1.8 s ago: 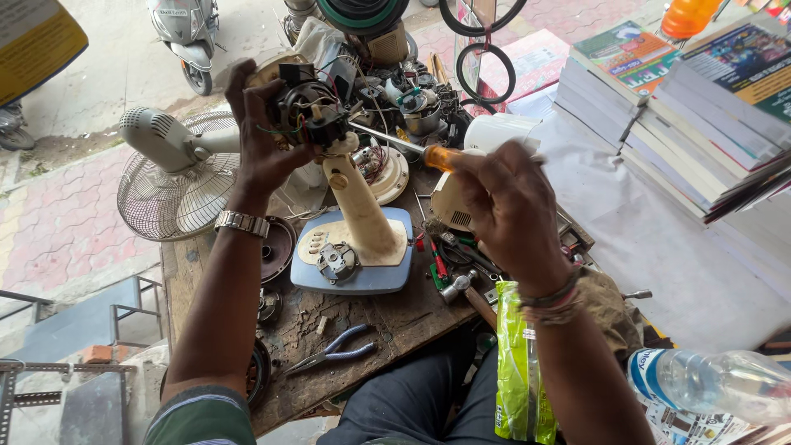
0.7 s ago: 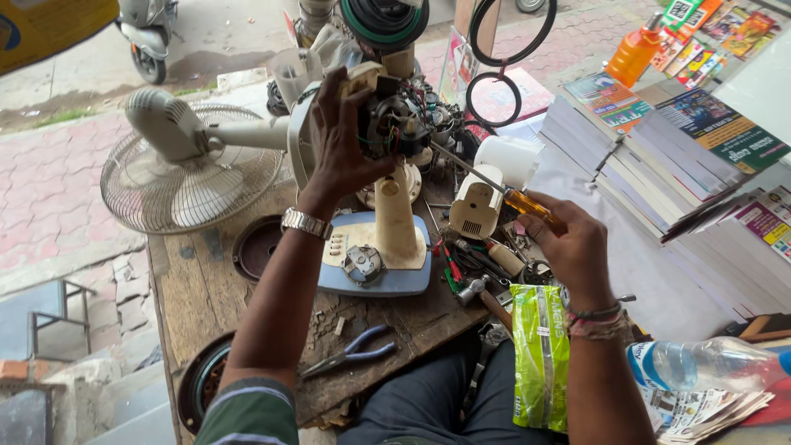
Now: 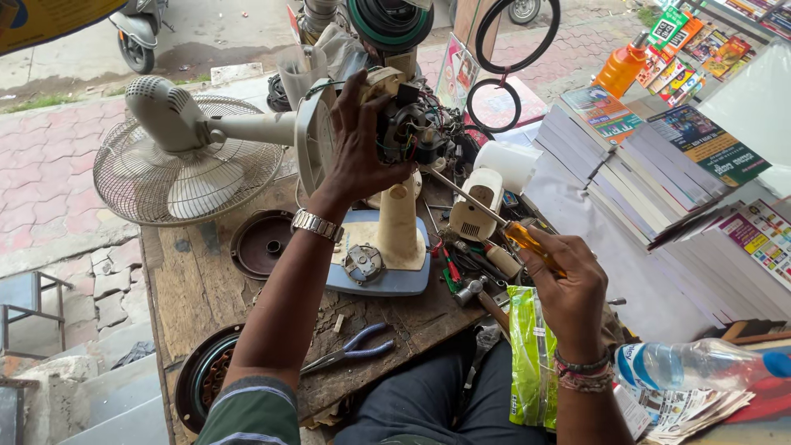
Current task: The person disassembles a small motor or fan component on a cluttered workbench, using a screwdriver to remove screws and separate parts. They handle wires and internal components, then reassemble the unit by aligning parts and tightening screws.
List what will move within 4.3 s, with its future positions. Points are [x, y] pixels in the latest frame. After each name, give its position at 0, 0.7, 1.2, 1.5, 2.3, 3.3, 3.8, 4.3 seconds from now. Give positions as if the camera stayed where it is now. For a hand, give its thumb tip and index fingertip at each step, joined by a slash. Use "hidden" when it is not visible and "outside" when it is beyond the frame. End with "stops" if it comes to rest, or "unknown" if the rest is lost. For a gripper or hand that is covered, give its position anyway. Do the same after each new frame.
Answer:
orange-handled screwdriver: [502, 222] [496, 225] [497, 238] [483, 254] [481, 265] [481, 269] [477, 271] [481, 264]
table fan head with exposed motor and wires: [403, 129] [404, 134] [405, 147] [402, 153] stops
left hand: [410, 166]/[387, 96] [404, 187]/[388, 100] [399, 191]/[387, 113] [395, 196]/[387, 121] [414, 221]/[395, 206] [381, 184]/[369, 188] [390, 198]/[382, 195] [391, 200]/[387, 197]
right hand: [524, 252]/[531, 226] [514, 261]/[533, 235] [514, 274]/[530, 254] [505, 288]/[513, 272] [485, 303]/[504, 282] [489, 301]/[495, 282] [504, 294]/[498, 296] [509, 288]/[492, 300]

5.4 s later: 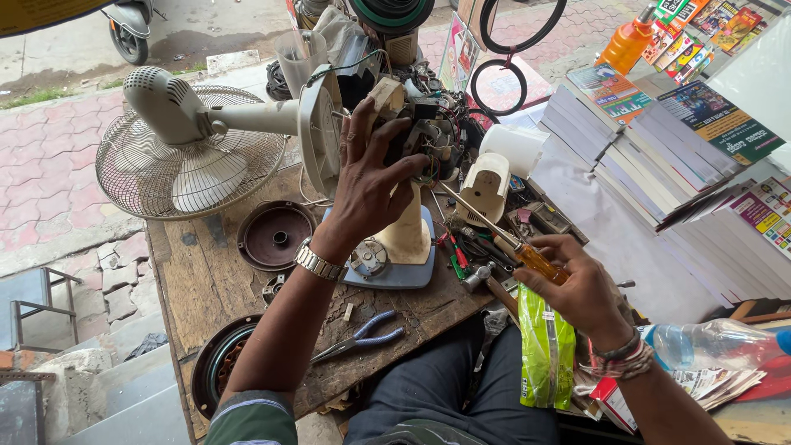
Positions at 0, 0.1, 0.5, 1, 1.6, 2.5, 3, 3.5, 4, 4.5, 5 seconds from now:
orange-handled screwdriver: [503, 235] [505, 234] [502, 234] [500, 237] [505, 241] [495, 286] [397, 302] stops
left hand: [405, 181]/[423, 169] [403, 182]/[423, 170] [403, 186]/[421, 175] [405, 183]/[419, 173] [405, 182]/[420, 169] [420, 184]/[416, 171] [422, 184]/[418, 168] [418, 181]/[419, 164] [422, 178]/[425, 154] [418, 174]/[426, 146] [411, 172]/[420, 145]
right hand: [524, 272]/[535, 245] [526, 269]/[543, 244] [529, 263]/[526, 251] [530, 254]/[516, 257] [529, 262]/[520, 254] [508, 313]/[506, 290] [422, 306]/[419, 290] [439, 184]/[427, 166] [396, 116]/[404, 108] [438, 201]/[438, 192] [418, 180]/[416, 177]

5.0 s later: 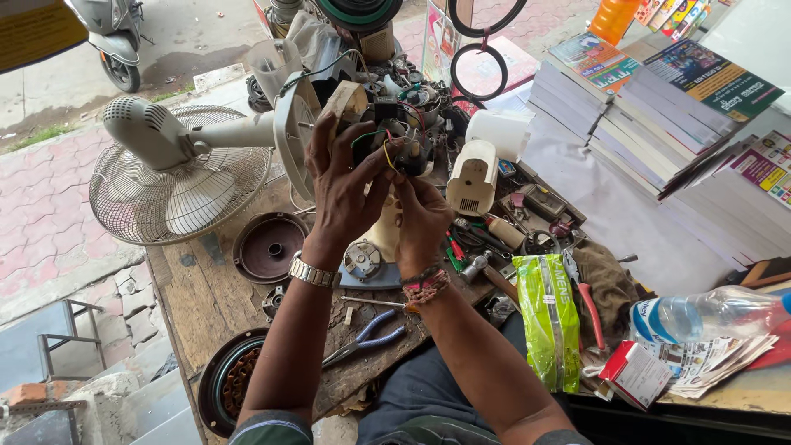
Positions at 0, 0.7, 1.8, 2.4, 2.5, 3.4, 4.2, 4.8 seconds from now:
left hand: [391, 172]/[395, 144] [384, 177]/[397, 151] [386, 170]/[397, 152] [385, 172]/[396, 154] [387, 174]/[398, 155] [392, 183]/[397, 161] [386, 182]/[390, 162] [383, 182]/[389, 163]

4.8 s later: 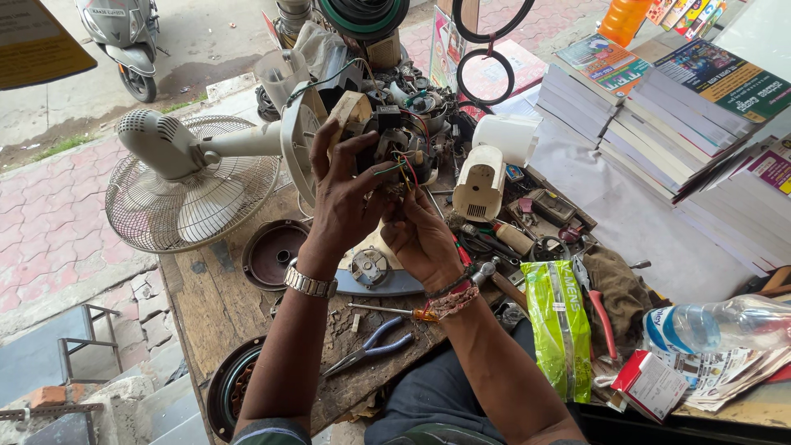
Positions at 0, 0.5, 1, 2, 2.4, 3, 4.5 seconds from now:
table fan head with exposed motor and wires: [387, 146] [387, 147] [386, 139] [353, 98] [352, 88] [346, 87] [357, 95]
left hand: [388, 188]/[395, 170] [397, 193]/[395, 170] [383, 168]/[388, 156] [333, 120]/[338, 101] [336, 105]/[336, 89] [323, 105]/[330, 84] [342, 113]/[344, 104]
right hand: [414, 195]/[405, 182] [410, 202]/[406, 192] [407, 196]/[404, 189] [363, 157]/[359, 148] [365, 145]/[359, 136] [354, 141]/[348, 131] [365, 148]/[358, 138]

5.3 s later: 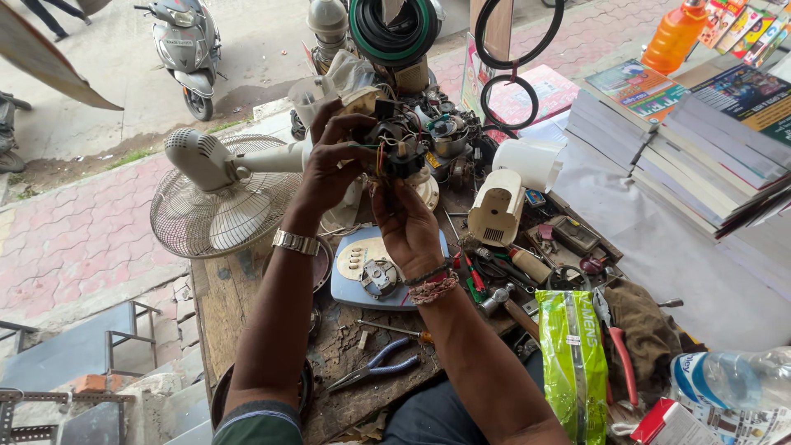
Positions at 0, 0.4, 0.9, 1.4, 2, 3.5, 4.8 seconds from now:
table fan head with exposed motor and wires: [389, 138] [391, 145] [394, 148] [397, 153] [398, 154] stops
left hand: [375, 165]/[377, 160] [382, 171]/[384, 165] [384, 174]/[389, 166] [384, 177]/[391, 171] [389, 186]/[394, 178] [395, 189]/[396, 183] [394, 190]/[398, 183]
right hand: [405, 187]/[397, 178] [406, 193]/[402, 181] [411, 196]/[405, 188] [412, 200]/[406, 191] [411, 207]/[412, 189] [417, 213]/[410, 198] [418, 209]/[411, 195]

